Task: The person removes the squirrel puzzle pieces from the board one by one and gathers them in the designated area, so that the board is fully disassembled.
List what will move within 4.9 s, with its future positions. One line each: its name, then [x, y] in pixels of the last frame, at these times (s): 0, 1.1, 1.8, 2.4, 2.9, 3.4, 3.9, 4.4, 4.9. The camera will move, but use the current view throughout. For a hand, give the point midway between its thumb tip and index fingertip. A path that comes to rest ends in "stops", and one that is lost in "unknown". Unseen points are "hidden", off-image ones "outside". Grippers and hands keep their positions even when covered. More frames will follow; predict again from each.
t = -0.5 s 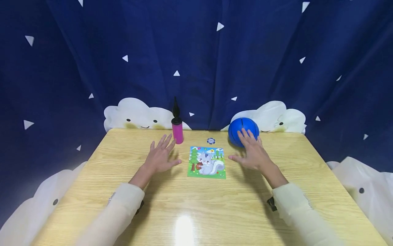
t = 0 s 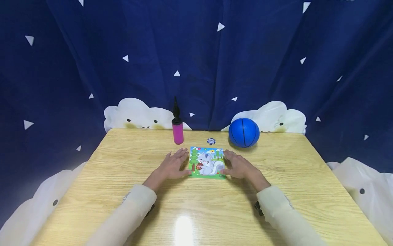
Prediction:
squirrel puzzle board: [207, 163] [206, 166] [216, 178] [220, 180] stops
puzzle piece with small trees and sky: [217, 154] [217, 157] [226, 168] [231, 170] stops
puzzle piece with squirrel ear and sky: [208, 153] [206, 156] [215, 167] [220, 169] stops
puzzle piece with green treetop: [197, 153] [196, 156] [204, 167] [208, 169] stops
puzzle piece with white squirrel tail: [218, 163] [217, 166] [227, 178] [232, 180] stops
puzzle piece with squirrel face: [207, 162] [206, 165] [216, 177] [220, 179] stops
left hand: [192, 162] [193, 172] [200, 185] [205, 188] [208, 172] [219, 168] [228, 169] stops
right hand: [224, 162] [223, 171] unknown

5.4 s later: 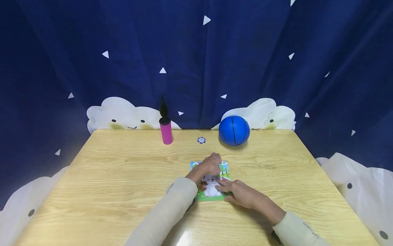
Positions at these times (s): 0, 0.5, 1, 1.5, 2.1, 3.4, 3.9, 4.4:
puzzle piece with small trees and sky: [223, 169] [224, 169] [223, 168] [221, 164] [193, 160] [175, 168] stops
left hand: [220, 167] [223, 163] [223, 161] [221, 155] [195, 152] [178, 161] [180, 157] [198, 160]

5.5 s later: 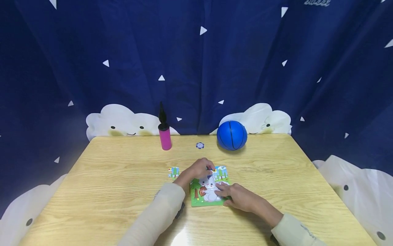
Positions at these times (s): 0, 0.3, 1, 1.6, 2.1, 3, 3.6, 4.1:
puzzle piece with squirrel ear and sky: [211, 174] [211, 174] [211, 174] [212, 172] [210, 172] [199, 170] [174, 171] [159, 172]
left hand: [215, 172] [215, 173] [215, 173] [214, 169] [213, 168] [202, 164] [178, 164] [163, 166]

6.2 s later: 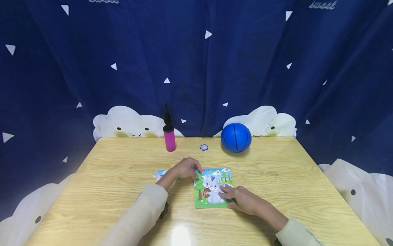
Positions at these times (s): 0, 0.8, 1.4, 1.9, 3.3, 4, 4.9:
puzzle piece with green treetop: [201, 176] [201, 177] [202, 177] [203, 177] [175, 164] [151, 170] [147, 176]
left hand: [201, 175] [205, 181] [206, 181] [207, 171] [178, 157] [155, 163] [151, 170]

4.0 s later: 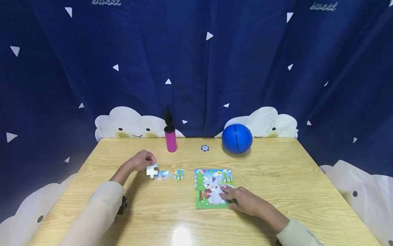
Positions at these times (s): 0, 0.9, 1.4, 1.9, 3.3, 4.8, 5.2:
left hand: [156, 164] [152, 170] [154, 170] [176, 166] [223, 181] [225, 180] [217, 176]
right hand: [225, 200] [225, 200] [226, 201] [225, 202] [236, 201] stops

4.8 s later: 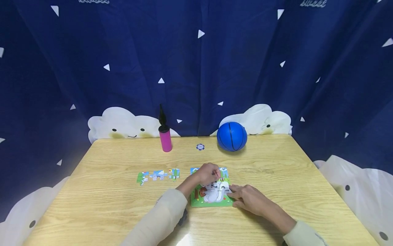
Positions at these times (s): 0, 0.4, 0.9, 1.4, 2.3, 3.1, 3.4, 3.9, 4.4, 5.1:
puzzle piece with white squirrel tail: [222, 186] [215, 182] [194, 179] [175, 182] [172, 188] stops
left hand: [220, 178] [212, 175] [192, 171] [175, 176] [173, 180] [191, 173] [203, 176] [209, 180] [212, 179] [211, 176]

